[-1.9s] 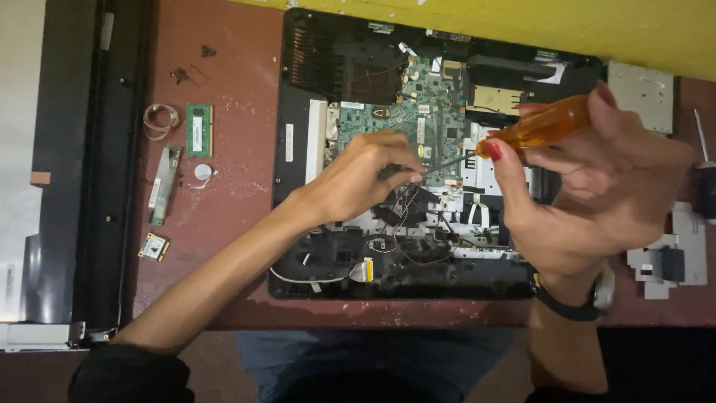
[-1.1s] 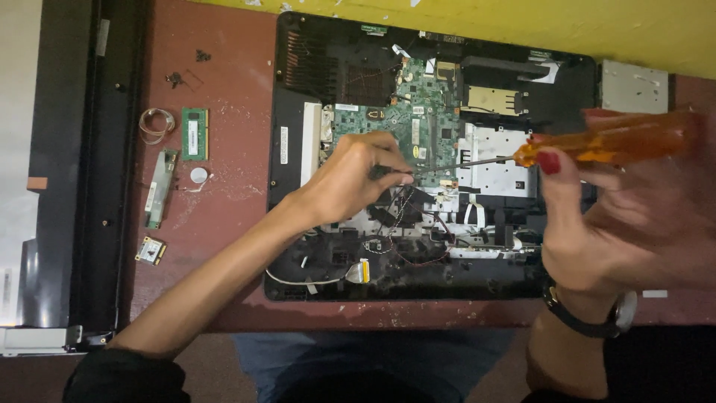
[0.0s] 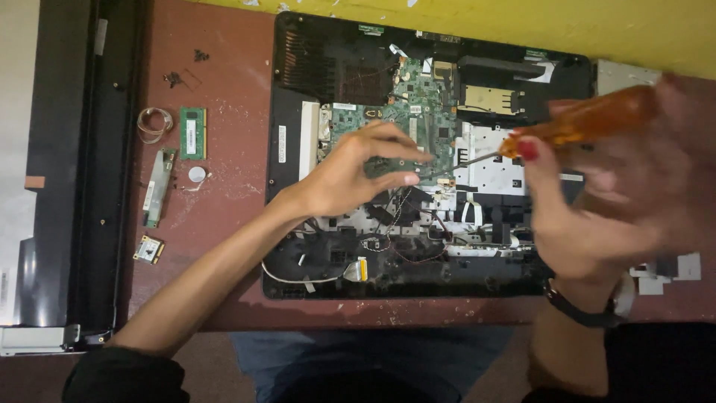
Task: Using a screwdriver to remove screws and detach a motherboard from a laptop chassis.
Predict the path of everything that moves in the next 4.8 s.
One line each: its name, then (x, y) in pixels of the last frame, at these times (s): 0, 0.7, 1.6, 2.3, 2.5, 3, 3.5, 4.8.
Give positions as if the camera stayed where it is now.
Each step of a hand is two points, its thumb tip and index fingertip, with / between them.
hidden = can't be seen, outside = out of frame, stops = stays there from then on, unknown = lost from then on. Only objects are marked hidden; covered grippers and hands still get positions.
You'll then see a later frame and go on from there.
orange-handled screwdriver: (517, 144) (476, 144) (478, 136) (497, 131) (477, 144) (509, 119) (505, 129) (503, 142)
left hand: (417, 186)/(430, 159) (411, 183)/(417, 179) (432, 186)/(444, 113) (498, 155)/(551, 11) (481, 169)/(542, 21) (490, 143)/(539, 15) (488, 154)/(529, 70) (492, 169)/(549, 32)
right hand: (544, 122)/(634, 98) (474, 128)/(567, 103) (504, 108)/(528, 88) (459, 161)/(516, 97) (469, 135)/(503, 111) (471, 109)/(513, 77) (508, 121)/(518, 112) (473, 146)/(507, 112)

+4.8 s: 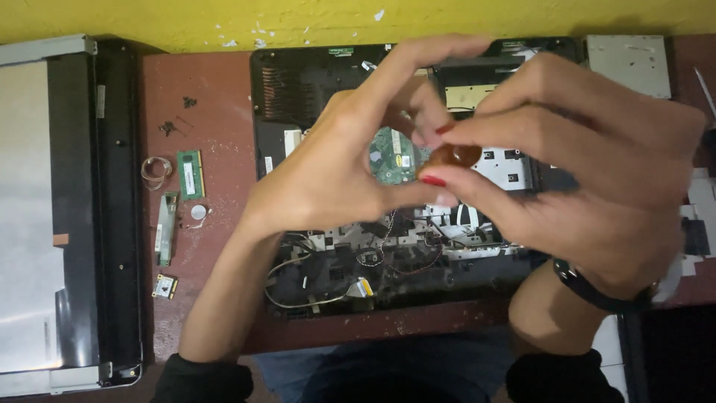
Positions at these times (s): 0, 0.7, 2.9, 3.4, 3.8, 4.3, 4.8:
orange-handled screwdriver: (447, 159) (435, 163) (583, 57) (565, 47) (549, 20) (442, 76) (343, 145)
left hand: (452, 181)/(472, 47) (448, 184)/(471, 47) (352, 69)/(345, 47) (324, 38)/(314, 19) (316, 52)/(311, 40) (336, 189)/(331, 106) (333, 213)/(337, 201)
right hand: (414, 169)/(440, 132) (423, 156)/(429, 144) unknown

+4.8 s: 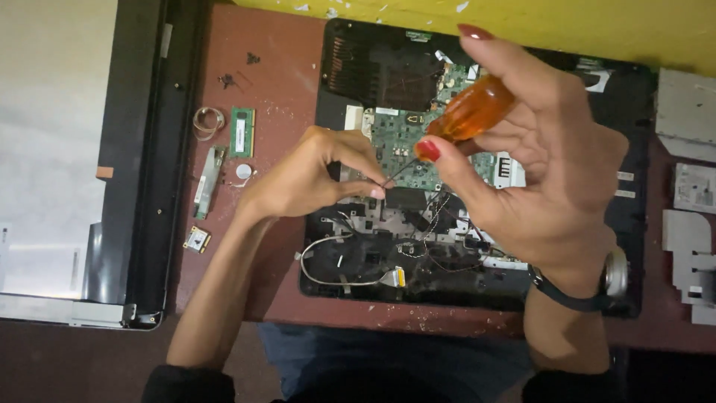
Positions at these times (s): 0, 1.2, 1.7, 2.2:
orange-handled screwdriver: (445, 132) (473, 133) (554, 131) (546, 133)
left hand: (386, 201)/(393, 190) (371, 178)/(398, 113) (384, 190)/(402, 101) (378, 195)/(399, 103)
right hand: (419, 140)/(479, 52) (467, 122)/(509, 39) (593, 130)/(627, 85) (574, 134)/(605, 94)

